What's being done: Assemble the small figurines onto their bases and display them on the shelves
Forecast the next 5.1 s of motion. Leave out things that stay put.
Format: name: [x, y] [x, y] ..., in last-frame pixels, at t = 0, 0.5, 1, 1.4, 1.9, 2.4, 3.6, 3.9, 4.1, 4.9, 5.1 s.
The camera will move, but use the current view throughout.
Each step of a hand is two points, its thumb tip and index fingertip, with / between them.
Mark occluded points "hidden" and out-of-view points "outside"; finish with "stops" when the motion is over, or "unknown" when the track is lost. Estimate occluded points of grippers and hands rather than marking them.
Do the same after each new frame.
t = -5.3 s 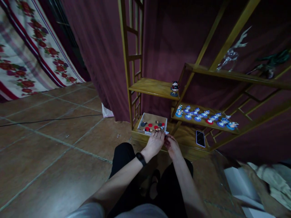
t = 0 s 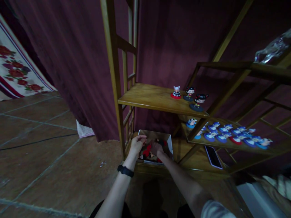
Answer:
white cat figurine on red base: [149, 148] [155, 148] [157, 148] [158, 148] [157, 149] [155, 151] [166, 170] [170, 185] [174, 195] [195, 216] outside
left hand: [146, 139]/[147, 137] [154, 148]/[154, 149] [154, 146]/[154, 147] [156, 147]/[155, 149] [156, 147]/[154, 149] [154, 151]/[154, 151] [166, 175]/[166, 170] [172, 193]/[170, 187] [183, 211]/[180, 201] outside outside
right hand: [152, 149]/[151, 146] [157, 149]/[157, 148] [159, 151]/[159, 147] [158, 151]/[157, 148] [158, 152]/[155, 150] [158, 154]/[153, 151] [173, 180]/[171, 174] [182, 197]/[177, 189] [187, 206]/[183, 199] outside outside

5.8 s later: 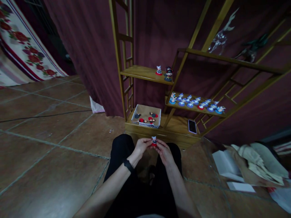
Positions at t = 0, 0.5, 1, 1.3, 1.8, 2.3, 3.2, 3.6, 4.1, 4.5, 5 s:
white cat figurine on red base: [154, 142] [154, 142] [154, 142] [155, 142] [157, 142] [156, 143] [161, 143] [161, 143] [154, 140] [154, 135] [155, 128]
left hand: [154, 142]/[154, 141] [154, 142]/[153, 142] [156, 144]/[153, 141] [157, 144]/[154, 142] [155, 143]/[159, 140] [156, 143]/[157, 140] [158, 149]/[161, 143] [158, 149]/[161, 143] [156, 146]/[156, 141] [155, 139]/[155, 136] [157, 132]/[155, 129]
right hand: [158, 144]/[157, 141] [157, 144]/[157, 142] [156, 143]/[156, 142] [156, 145]/[157, 142] [160, 144]/[160, 141] [158, 145]/[158, 141] [161, 147]/[162, 144] [161, 147]/[162, 144] [159, 145]/[158, 142] [158, 139]/[158, 137] [159, 131]/[157, 129]

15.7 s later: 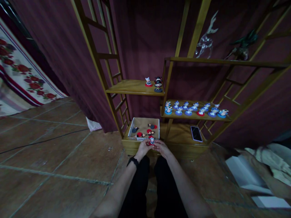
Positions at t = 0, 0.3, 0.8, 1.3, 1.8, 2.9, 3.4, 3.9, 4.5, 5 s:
white cat figurine on red base: [152, 142] [152, 142] [151, 141] [151, 140] [151, 140] [135, 78] [137, 80] stops
left hand: [155, 147]/[152, 142] [155, 147]/[153, 143] [154, 146]/[152, 143] [153, 146]/[153, 143] [153, 145]/[151, 142] [141, 83]/[137, 81] [142, 86]/[138, 79] [142, 87]/[136, 77] stops
right hand: [154, 143]/[154, 142] [154, 143]/[154, 142] [155, 142]/[154, 142] [156, 143]/[155, 142] [157, 143]/[155, 142] [159, 142]/[157, 141] stops

